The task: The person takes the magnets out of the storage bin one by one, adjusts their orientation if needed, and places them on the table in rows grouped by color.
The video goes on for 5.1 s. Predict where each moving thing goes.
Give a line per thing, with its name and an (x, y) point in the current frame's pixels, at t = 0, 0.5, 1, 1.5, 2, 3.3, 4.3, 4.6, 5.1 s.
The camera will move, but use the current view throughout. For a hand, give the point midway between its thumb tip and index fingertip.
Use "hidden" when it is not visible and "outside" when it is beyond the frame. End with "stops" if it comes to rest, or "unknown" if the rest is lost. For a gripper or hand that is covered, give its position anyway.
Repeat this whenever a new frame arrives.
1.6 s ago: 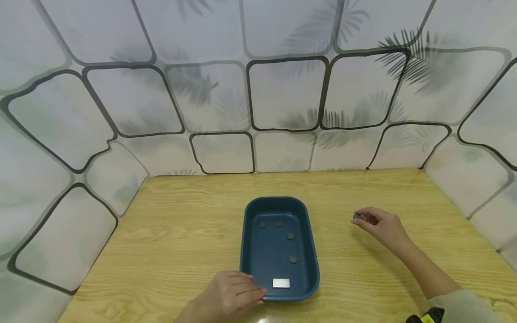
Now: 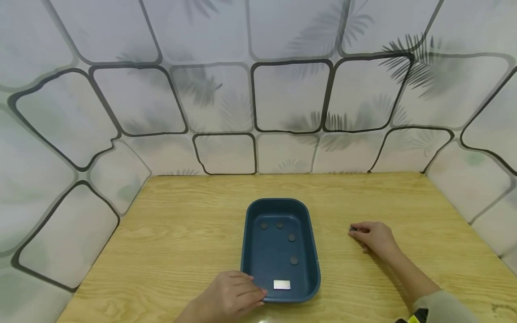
right hand: (349, 229) (349, 228) (346, 217) (330, 209) (304, 206) (266, 228) (263, 227) stops

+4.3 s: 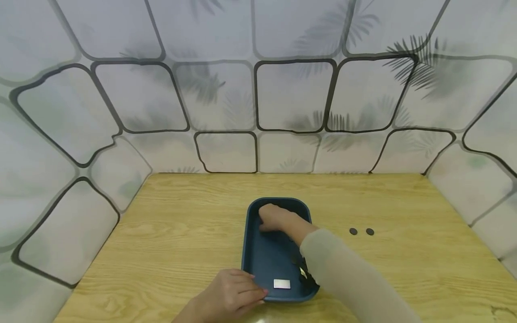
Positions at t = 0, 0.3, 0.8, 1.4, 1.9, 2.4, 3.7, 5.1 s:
dark gray round magnet: hidden hidden hidden (264, 214) (287, 201) (317, 205) (392, 226) (386, 231)
right hand: (264, 226) (263, 227) (261, 224) (262, 220) (281, 206) (311, 208) (383, 225) (384, 222)

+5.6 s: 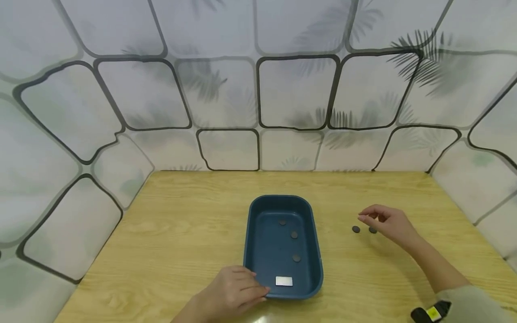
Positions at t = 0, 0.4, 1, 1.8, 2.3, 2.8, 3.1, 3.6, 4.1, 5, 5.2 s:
dark gray round magnet: (282, 223) (282, 223) (282, 223) hidden hidden hidden hidden hidden hidden (328, 203) (336, 209)
right hand: (359, 218) (335, 216) (302, 210) (283, 221) (278, 218) (279, 218) (289, 229) (287, 226) (284, 218) (325, 204) (332, 211)

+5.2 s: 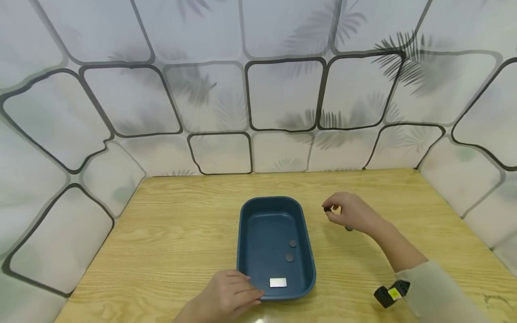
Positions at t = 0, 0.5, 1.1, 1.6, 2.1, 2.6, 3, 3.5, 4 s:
dark gray round magnet: (327, 208) (333, 223) (331, 225) stops
right hand: (324, 211) (330, 226) (329, 227) (329, 218) (318, 218) (299, 232) (287, 249) (291, 262) (290, 257)

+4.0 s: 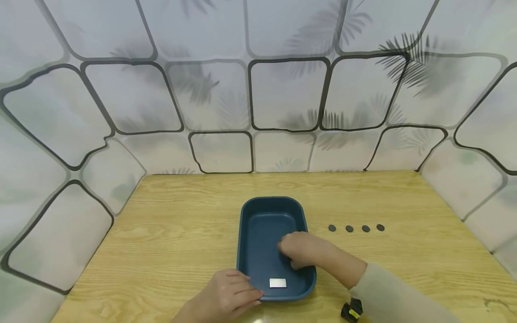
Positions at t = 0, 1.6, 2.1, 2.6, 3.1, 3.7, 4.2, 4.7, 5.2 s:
dark gray round magnet: hidden (332, 227) (338, 232) (337, 241) stops
right hand: (290, 258) (330, 229) (336, 235) (335, 242) (334, 242) (333, 239) (321, 230) (305, 227) (287, 233)

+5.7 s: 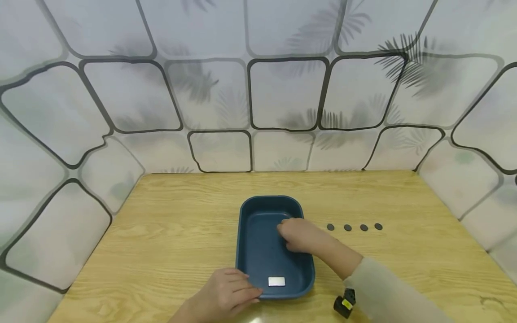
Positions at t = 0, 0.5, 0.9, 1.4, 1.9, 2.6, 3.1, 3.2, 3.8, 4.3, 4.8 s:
dark gray round magnet: hidden hidden hidden hidden (280, 236) (287, 233) (307, 231) (312, 230) (346, 230) (352, 235) (353, 238)
right hand: (286, 239) (285, 240) (284, 239) (282, 242) (278, 240) (283, 238) (304, 234) (309, 233) (340, 232) (348, 236) (349, 240)

